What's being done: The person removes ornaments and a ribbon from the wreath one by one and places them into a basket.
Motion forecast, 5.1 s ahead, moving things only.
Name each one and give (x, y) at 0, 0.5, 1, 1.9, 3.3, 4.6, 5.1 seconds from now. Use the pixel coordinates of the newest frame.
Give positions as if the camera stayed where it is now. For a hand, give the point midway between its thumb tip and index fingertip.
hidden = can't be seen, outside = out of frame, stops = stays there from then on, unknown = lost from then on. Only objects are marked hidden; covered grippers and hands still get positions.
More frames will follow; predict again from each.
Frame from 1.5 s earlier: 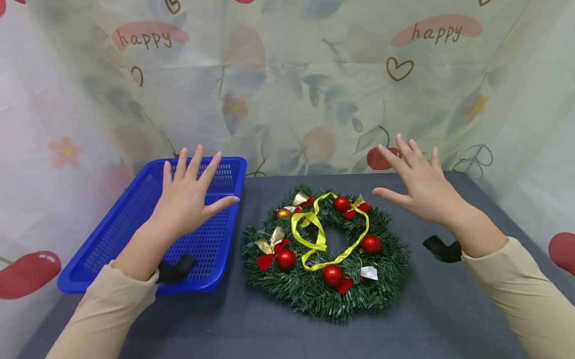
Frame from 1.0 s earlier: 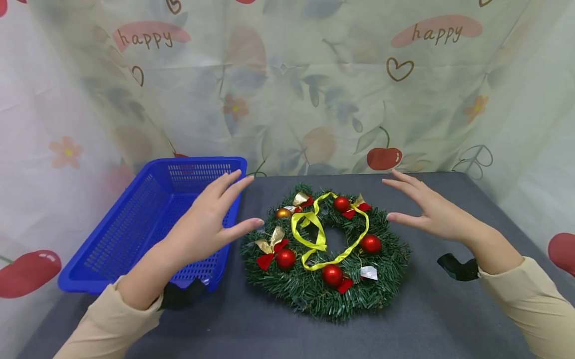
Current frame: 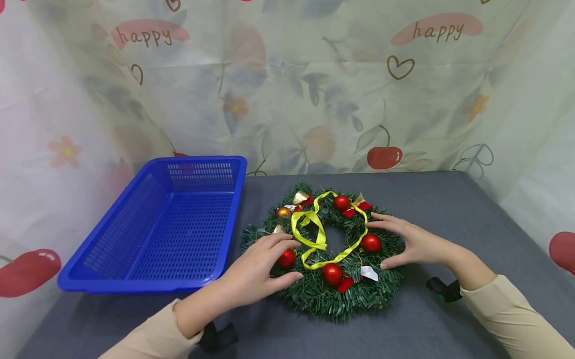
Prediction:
red ball ornament: (287, 258) (287, 257) (286, 256) (277, 250) (262, 225) (224, 190) (210, 184)
left hand: (301, 256) (298, 257) (293, 257) (285, 250) (271, 227) (229, 191) (216, 185)

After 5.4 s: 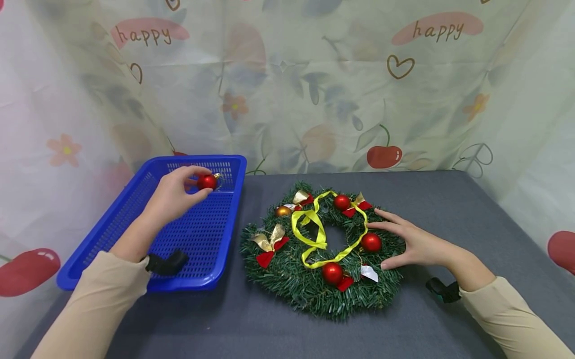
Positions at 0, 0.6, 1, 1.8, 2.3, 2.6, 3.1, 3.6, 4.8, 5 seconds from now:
red ball ornament: (207, 182) (207, 186) (209, 189) (215, 209) (217, 222) stops
left hand: (214, 183) (213, 184) (214, 189) (218, 207) (221, 214) (220, 207) (236, 192) (293, 244) (335, 268) (335, 269)

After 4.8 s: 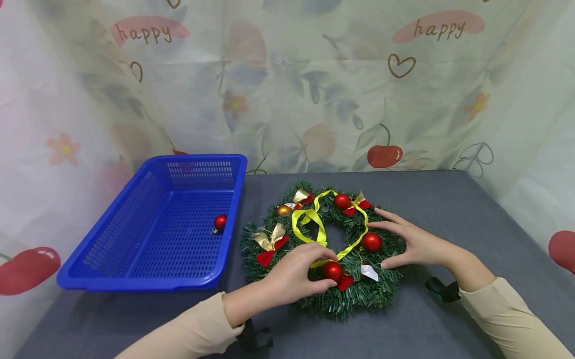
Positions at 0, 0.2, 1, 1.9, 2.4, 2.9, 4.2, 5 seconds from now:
red ball ornament: (333, 271) (333, 272) (332, 279) (314, 275) (300, 272) (292, 267) (273, 236) (252, 216)
left hand: (336, 268) (336, 269) (334, 277) (316, 274) (303, 270) (294, 264) (276, 236) (255, 216)

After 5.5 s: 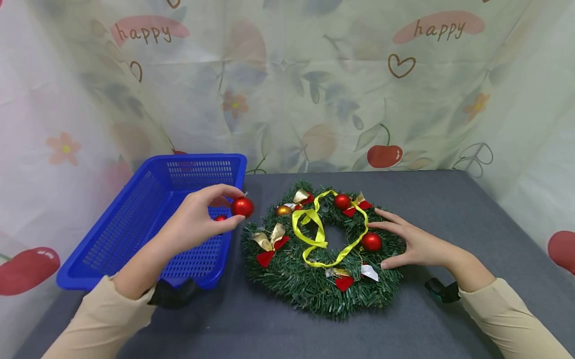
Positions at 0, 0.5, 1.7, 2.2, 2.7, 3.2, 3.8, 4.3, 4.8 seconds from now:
red ball ornament: (242, 207) (226, 198) (214, 187) (212, 188) (210, 191) (208, 205) stops
left hand: (246, 208) (229, 198) (217, 186) (216, 186) (214, 190) (212, 191) (230, 185) (264, 190) (289, 197)

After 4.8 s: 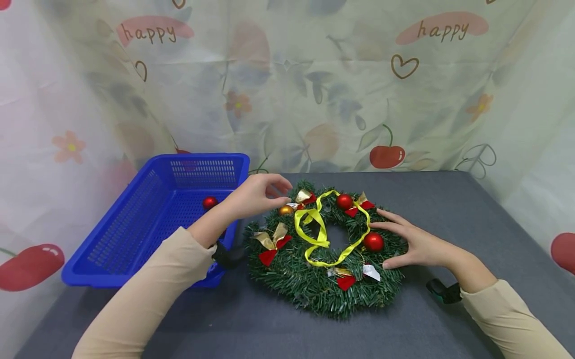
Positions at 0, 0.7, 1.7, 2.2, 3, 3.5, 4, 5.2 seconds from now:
gold ball ornament: (286, 210) (286, 210) (288, 208) (289, 204) (289, 203) (284, 202) (277, 203) (250, 191)
left hand: (291, 196) (295, 199) (290, 207) (293, 203) (293, 200) (287, 199) (280, 199) (252, 188)

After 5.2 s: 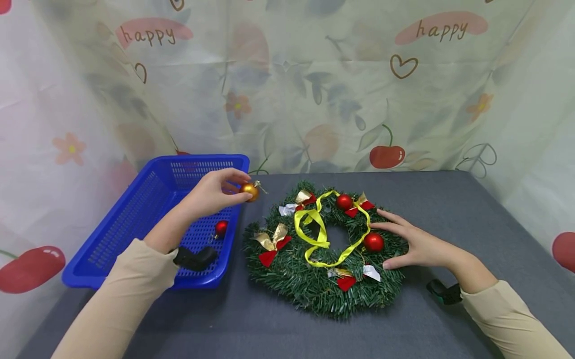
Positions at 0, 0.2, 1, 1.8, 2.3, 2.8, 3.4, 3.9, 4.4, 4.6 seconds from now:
gold ball ornament: (250, 192) (243, 191) (221, 187) (213, 188) (213, 191) (215, 195) (231, 194) stops
left hand: (252, 189) (246, 187) (224, 183) (217, 185) (218, 188) (217, 190) (225, 186) (266, 195) (308, 217) (325, 227)

